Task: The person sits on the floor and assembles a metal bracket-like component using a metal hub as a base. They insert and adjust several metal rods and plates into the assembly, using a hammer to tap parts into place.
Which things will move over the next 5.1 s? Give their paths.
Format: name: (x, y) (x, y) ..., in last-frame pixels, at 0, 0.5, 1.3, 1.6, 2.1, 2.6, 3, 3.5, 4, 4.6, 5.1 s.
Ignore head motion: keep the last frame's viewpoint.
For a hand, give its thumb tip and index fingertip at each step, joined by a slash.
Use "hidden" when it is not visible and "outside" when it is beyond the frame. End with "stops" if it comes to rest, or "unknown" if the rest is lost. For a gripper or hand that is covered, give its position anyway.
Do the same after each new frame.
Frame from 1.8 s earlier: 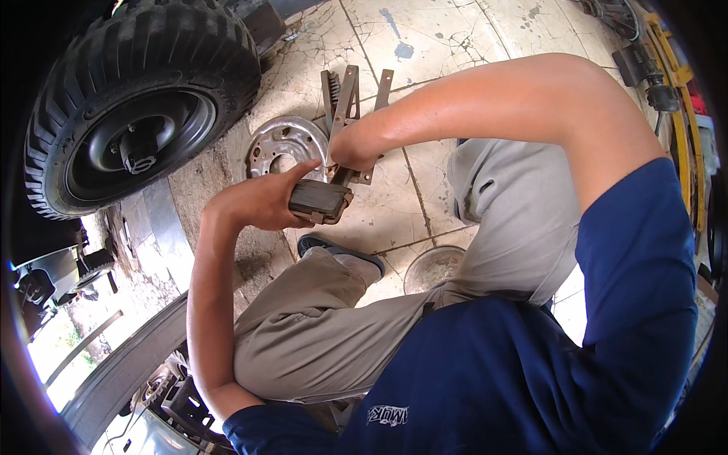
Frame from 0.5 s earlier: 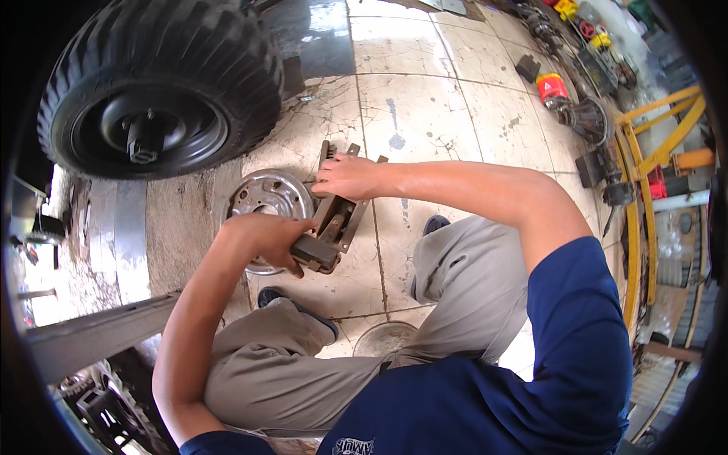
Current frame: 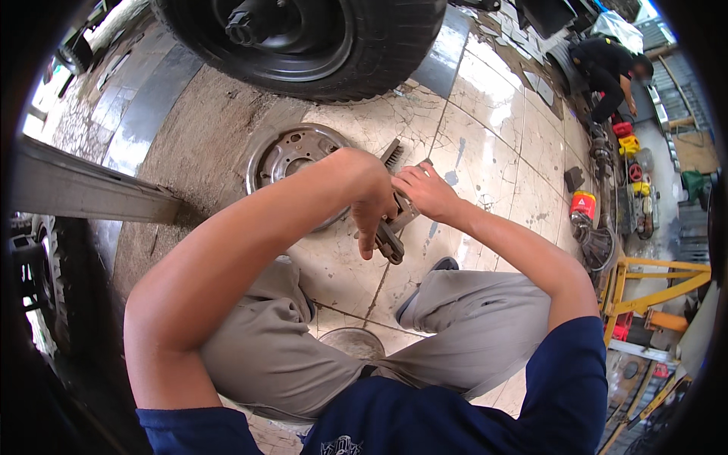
rusty metal pedal bracket assembly: (398, 214) (398, 215) (399, 210) (399, 211) (396, 212) (403, 212) (410, 215) (418, 215) (408, 207) (399, 204) (391, 213)
reddish-brown sandpaper piece: hidden hidden hidden hidden hidden (459, 166) (435, 161) (432, 143) (428, 125) (409, 135) (390, 132)
left hand: (359, 263)/(383, 218) (359, 261)/(377, 218) (361, 257)/(374, 216) (360, 257)/(375, 215) (356, 259)/(374, 209) (358, 256)/(375, 210) (357, 260)/(386, 214) (360, 261)/(393, 232) (391, 271)/(415, 247) (405, 273)/(422, 249) (420, 208)/(432, 187)
right hand: (410, 194)/(388, 176) (410, 200)/(392, 182) (418, 208)/(405, 190) (428, 209)/(422, 203) (451, 195)/(444, 194) (472, 181)/(464, 173) (447, 174)/(439, 171) (441, 173)/(434, 169) (441, 145)/(435, 142) (405, 139)/(413, 154) (385, 135)/(388, 144)

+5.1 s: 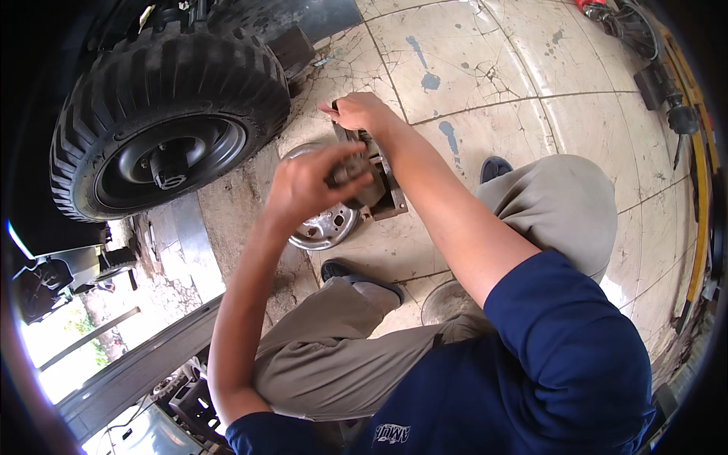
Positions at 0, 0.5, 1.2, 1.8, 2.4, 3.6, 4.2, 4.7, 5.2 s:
rusty metal pedal bracket assembly: (378, 182) (380, 179) (373, 181) (376, 176) (368, 194) (356, 197) (333, 207) (381, 163) (371, 189)
reddish-brown sandpaper piece: (333, 108) (349, 100) (355, 104) hidden hidden (427, 155) (412, 70) (398, 87) (390, 93)
left hand: (366, 181)/(361, 152) (377, 161)/(375, 134) (363, 264)/(368, 233) (338, 186)/(327, 163) (373, 272)/(380, 227) (344, 266)/(361, 202) (346, 229)/(338, 193) (343, 201)/(345, 186) (379, 154)/(375, 145)
right hand: (329, 117)/(344, 116) (349, 111)/(346, 92) (356, 117)/(353, 97) (403, 196)/(390, 176) (416, 207)/(392, 188) (434, 156)/(413, 134) (410, 77)/(422, 76) (395, 90)/(399, 99) (393, 100)/(396, 97)

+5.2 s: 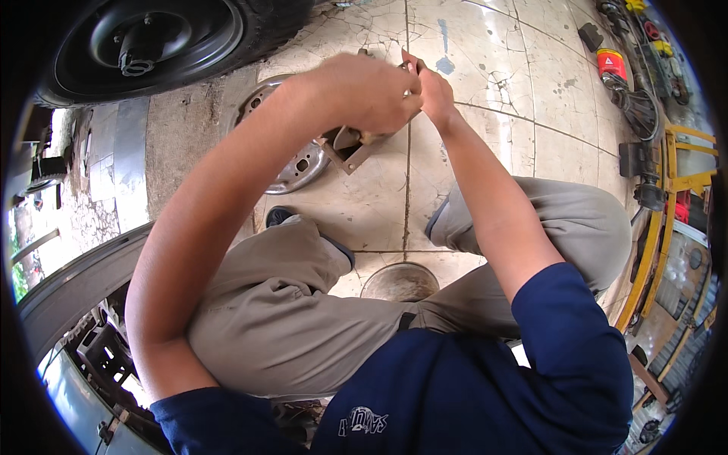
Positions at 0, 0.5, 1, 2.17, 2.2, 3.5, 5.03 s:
rusty metal pedal bracket assembly: (358, 141) (369, 125) (361, 124) stops
reddish-brown sandpaper piece: (407, 58) (412, 61) hidden hidden hidden (315, 149) hidden
left hand: (408, 101)/(398, 93) (357, 135)/(362, 115) (328, 77)/(332, 86) (317, 78)/(324, 87) (316, 78)/(323, 87) (309, 76)/(319, 84) (288, 122)/(281, 115)
right hand: (409, 65)/(410, 64) (409, 63)/(413, 44) (350, 177)/(348, 143) (335, 176)/(326, 145) (330, 179)/(321, 148) (323, 178)/(313, 144) (346, 175)/(333, 135)

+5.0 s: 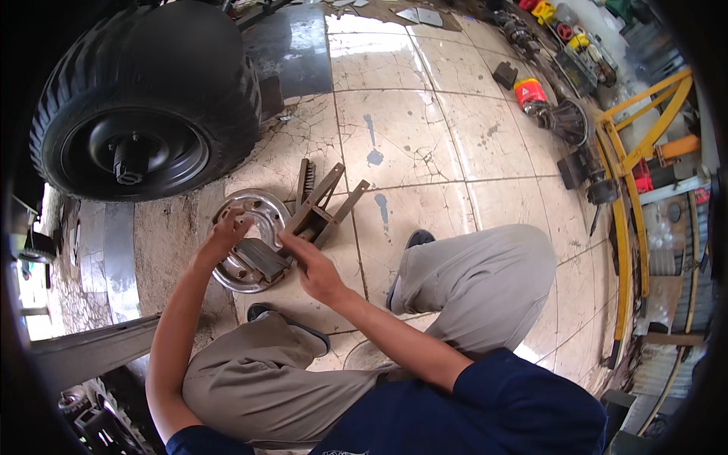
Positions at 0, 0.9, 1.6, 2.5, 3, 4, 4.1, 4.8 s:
left hand: (252, 227)/(246, 221) (272, 251)/(280, 228) (282, 262)/(290, 239) (269, 256)/(279, 247) (273, 262)/(278, 250) (265, 271)/(264, 259) (267, 271)/(262, 263) (271, 266)/(254, 271)
right hand: (303, 265)/(286, 235) (315, 269)/(298, 240) (300, 264)/(285, 234) (294, 271)/(282, 236) (297, 253)/(283, 244) (290, 266)/(281, 256) (287, 271)/(279, 256) (281, 278)/(271, 256)

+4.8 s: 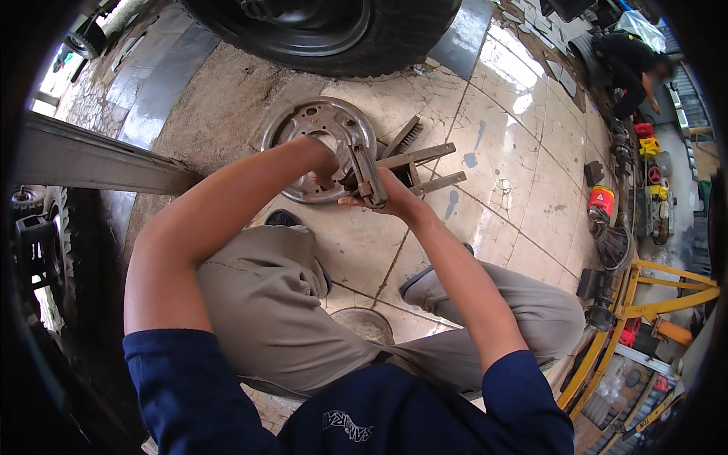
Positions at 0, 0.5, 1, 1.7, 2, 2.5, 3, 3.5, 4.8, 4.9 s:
rusty metal pedal bracket assembly: (395, 174) (398, 181) (399, 184) (403, 191) (393, 187) (396, 186) (397, 188) (394, 192) (400, 189) (400, 189)
reddish-brown sandpaper piece: hidden hidden hidden (475, 172) (456, 182) (441, 189) (444, 187) (462, 187) (419, 238) (419, 238)
wire brush: (400, 138) (400, 138) (400, 138) (400, 138) (400, 138) (400, 138) (400, 138) (400, 138) (457, 116) (467, 116)
left hand: (332, 190)/(310, 183) (330, 192)/(323, 179) (324, 191)/(316, 178) (375, 128)/(374, 116) (409, 163)/(408, 149) (345, 129)/(347, 116) (355, 137)/(358, 129) (375, 163)/(383, 161) (438, 112)/(437, 89) (444, 125)/(441, 98)
right hand: (344, 208)/(345, 181) (344, 196)/(344, 176) (351, 216)/(352, 189) (488, 192)/(484, 173) (470, 205)/(468, 176) (458, 208)/(453, 183) (464, 201)/(459, 180) (475, 203)/(470, 177) (470, 130)/(448, 134) (478, 118)/(452, 120)

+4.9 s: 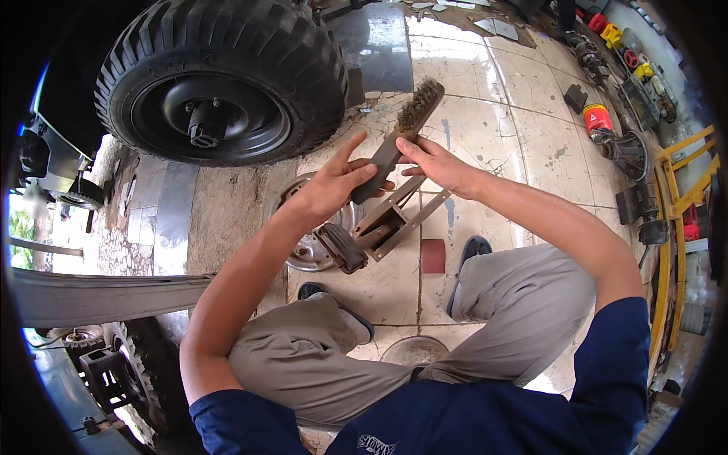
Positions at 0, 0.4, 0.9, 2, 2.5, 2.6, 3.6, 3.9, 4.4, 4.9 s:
rusty metal pedal bracket assembly: (381, 229) (381, 229) (387, 226) (387, 226) (387, 226) (387, 226) (386, 227) (388, 227) (388, 226) (378, 204)
wire brush: (397, 140) (426, 133) (410, 184) (417, 180) (417, 179) (421, 165) (418, 179) (426, 169) (426, 188) (415, 168)
left hand: (371, 165)/(366, 140) (362, 178)/(364, 166) (331, 220)/(338, 206) (321, 226)/(336, 215) (323, 230)/(333, 221) (325, 234)/(334, 224) (323, 239)/(324, 233) (338, 257)/(336, 237) (363, 253)/(376, 239) (350, 235)/(358, 213)
right hand: (398, 140)/(389, 149) (420, 142)/(419, 143) (414, 196)/(420, 180) (414, 195)/(427, 186) (415, 185)/(426, 176) (419, 179)/(430, 168) (432, 204)/(440, 188) (434, 201)/(444, 185) (433, 217)/(445, 201) (425, 197)/(436, 185)

